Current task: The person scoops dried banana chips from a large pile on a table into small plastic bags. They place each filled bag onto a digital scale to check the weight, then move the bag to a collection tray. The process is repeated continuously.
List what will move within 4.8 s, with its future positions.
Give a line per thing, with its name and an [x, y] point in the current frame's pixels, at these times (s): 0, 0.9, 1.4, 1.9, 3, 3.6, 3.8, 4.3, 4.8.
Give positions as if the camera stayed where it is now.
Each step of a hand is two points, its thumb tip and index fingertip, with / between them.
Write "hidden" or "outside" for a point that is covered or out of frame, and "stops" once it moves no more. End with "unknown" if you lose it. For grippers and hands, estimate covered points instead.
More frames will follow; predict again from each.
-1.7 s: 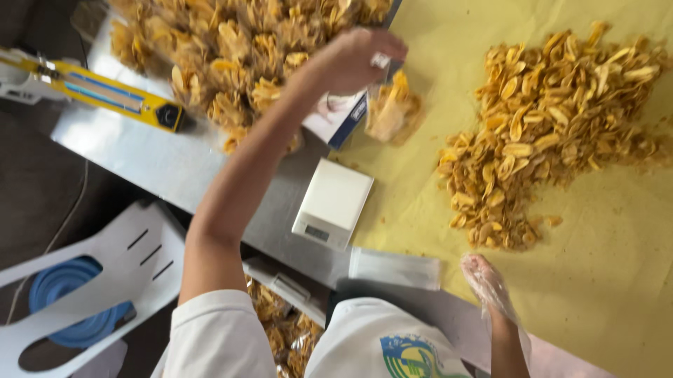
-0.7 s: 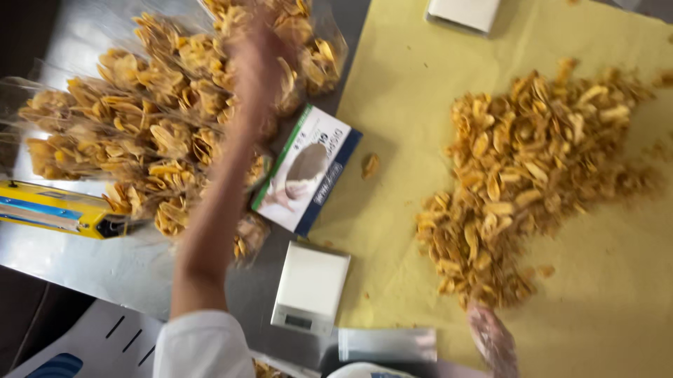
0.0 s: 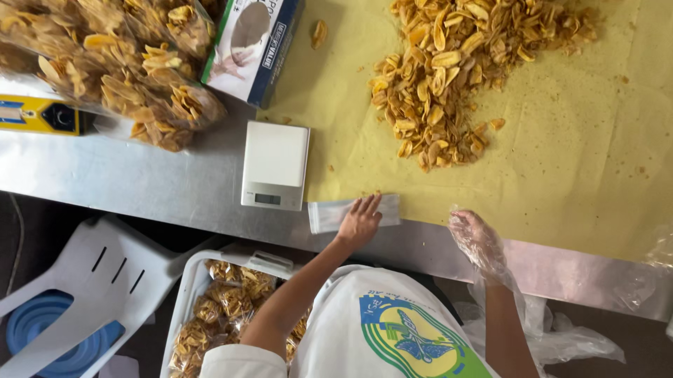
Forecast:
small clear plastic bag for banana chips: hidden hidden hidden hidden [475, 173] [474, 151] [417, 159] [426, 68] [451, 56]
pile of loose dried banana chips: [457, 53] [457, 53] [457, 53] [457, 53] [457, 53] [457, 53] [457, 53] [457, 53] [454, 22]
left hand: [379, 219]/[379, 211] [387, 207]/[387, 193] [386, 207]/[389, 196] [390, 221]/[383, 216] [437, 212]/[433, 212] [460, 204]/[472, 195] [456, 162]/[461, 155] [405, 83]/[414, 64] [424, 84]/[431, 49]
right hand: [454, 226]/[452, 208] [456, 253]/[457, 236] [447, 251]/[451, 238] [423, 215]/[417, 212] [478, 136]/[469, 129] [457, 138]/[452, 139] [466, 176]/[444, 169] [606, 21]/[597, 36] [480, 10]/outside

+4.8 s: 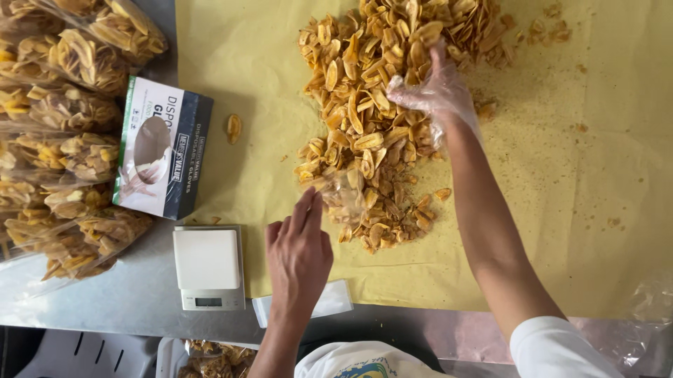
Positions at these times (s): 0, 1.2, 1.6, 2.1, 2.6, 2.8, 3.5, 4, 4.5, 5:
small clear plastic bag for banana chips: [342, 195] [371, 200] [357, 193] [356, 179] [317, 192] [314, 199] [350, 194] [362, 202] [313, 244] [230, 298]
pile of loose dried banana chips: [384, 89] [381, 120] [383, 89] [397, 89] stops
left hand: [315, 232]/[315, 195] [340, 229]/[344, 184] [334, 219]/[327, 176] [334, 213]/[327, 166] [278, 228]/[276, 184] [276, 232]/[274, 187] [327, 228]/[318, 184] [339, 238]/[323, 195] [284, 285]/[279, 246] [195, 356]/[186, 321]
right hand: [394, 99]/[430, 52] [501, 182]/[484, 168] [413, 108]/[383, 105] [418, 159]/[393, 134] [393, 234]/[356, 256] [371, 234]/[323, 247] [414, 143]/[389, 119] [367, 231]/[367, 196] [452, 212]/[474, 202] [350, 262]/[376, 214]

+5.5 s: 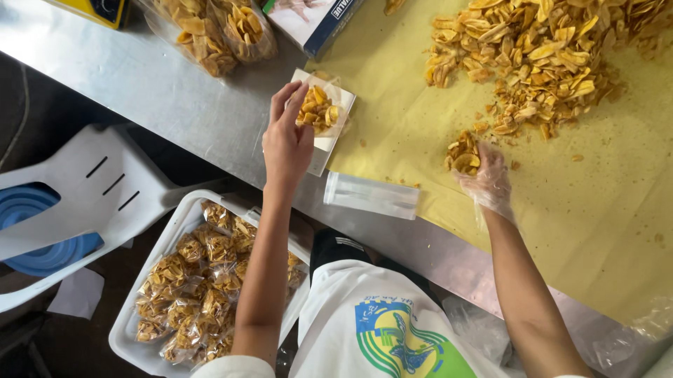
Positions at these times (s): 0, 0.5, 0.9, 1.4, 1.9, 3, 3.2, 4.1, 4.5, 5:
left hand: [300, 131]/[302, 90] [299, 125]/[298, 97] [265, 143]/[262, 120] [271, 148]/[268, 127] [273, 145]/[272, 125] [255, 155]/[252, 135] [260, 152]/[257, 133] [261, 153]/[259, 135] [260, 151]/[258, 131] [306, 128]/[307, 110]
right hand: [449, 173]/[480, 135] [463, 167]/[473, 146] [484, 159]/[491, 152] [352, 100]/[358, 92] [467, 111]/[473, 102] [454, 155]/[464, 151] [429, 127]/[445, 112] [489, 144]/[509, 137] [432, 160]/[446, 129] [440, 143]/[461, 130]

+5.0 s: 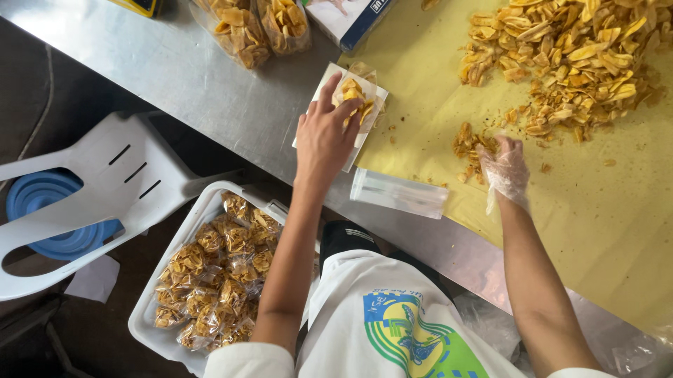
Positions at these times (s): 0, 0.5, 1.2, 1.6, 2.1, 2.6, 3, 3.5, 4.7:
small clear plastic bag for banana chips: [354, 99] [255, 98] hidden hidden hidden hidden hidden hidden hidden
small clear plastic bag for banana chips: hidden hidden hidden hidden hidden hidden hidden [466, 184] [514, 181]
left hand: [349, 123]/[351, 104] [219, 107]/[223, 67] [369, 132]/[369, 124] [423, 209]/[427, 199] [432, 202]/[439, 196] [442, 197]/[449, 186] [439, 210]/[444, 208] [461, 183]/[452, 185] [493, 223]/[507, 222]
right hand: [475, 142]/[497, 130] [473, 149]/[486, 138] [490, 187]/[500, 177] [485, 200]/[493, 191] [487, 215]/[493, 206] [488, 223]/[495, 213] [478, 215]/[483, 207] [482, 172]/[474, 173] [528, 145]/[514, 139]

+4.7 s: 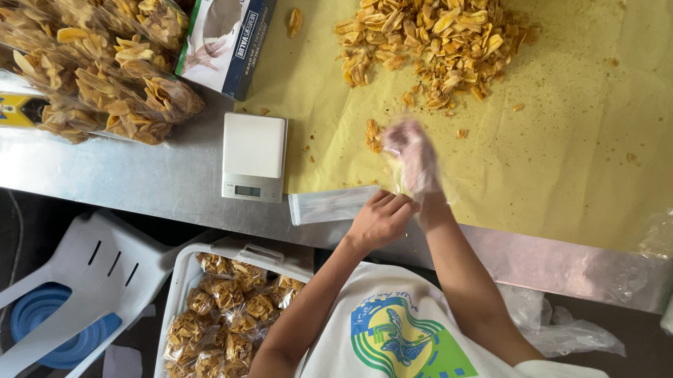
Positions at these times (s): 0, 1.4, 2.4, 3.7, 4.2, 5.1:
small clear plastic bag for banana chips: [405, 163] [389, 102] [408, 99] [396, 92] [403, 96] [324, 138]
pile of loose dried banana chips: [442, 42] outside [430, 10] stops
left hand: [402, 208]/[410, 203] [375, 94]/[376, 57] [397, 92]/[410, 41] [377, 90]/[393, 43] [386, 105]/[396, 54] [306, 160]/[307, 119]
right hand: [402, 127]/[396, 124] [419, 37]/outside [396, 92]/[433, 43] [415, 64]/[427, 36] [438, 56]/[457, 47] [362, 146]/[373, 104]

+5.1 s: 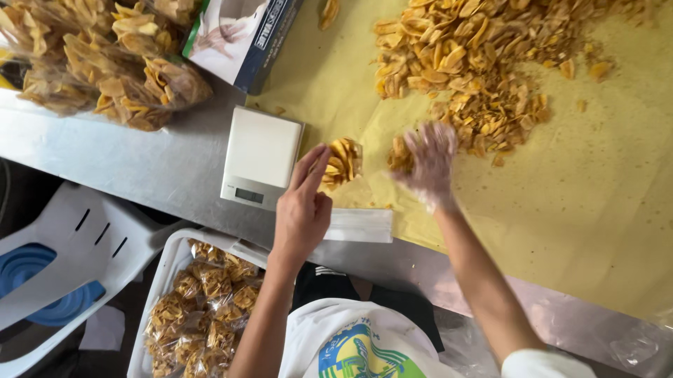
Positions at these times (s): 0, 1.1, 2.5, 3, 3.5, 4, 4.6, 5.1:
small clear plastic bag for banana chips: [341, 163] [269, 160] [246, 157] [246, 157] [246, 157] [246, 157] [246, 159] [130, 111]
left hand: [317, 198]/[326, 152] [235, 192]/[230, 148] [189, 188]/[178, 163] [185, 199]/[174, 179] [207, 192]/[202, 174] [181, 204]/[175, 187] [211, 201]/[201, 177] [1, 86]/[15, 51]
right hand: [381, 175]/[403, 129] [321, 179]/[309, 136] [535, 107]/[536, 108] [393, 108]/[377, 123] [318, 131]/[300, 120] [484, 146]/[517, 133] [457, 151]/[478, 135] [471, 171]/[497, 153]

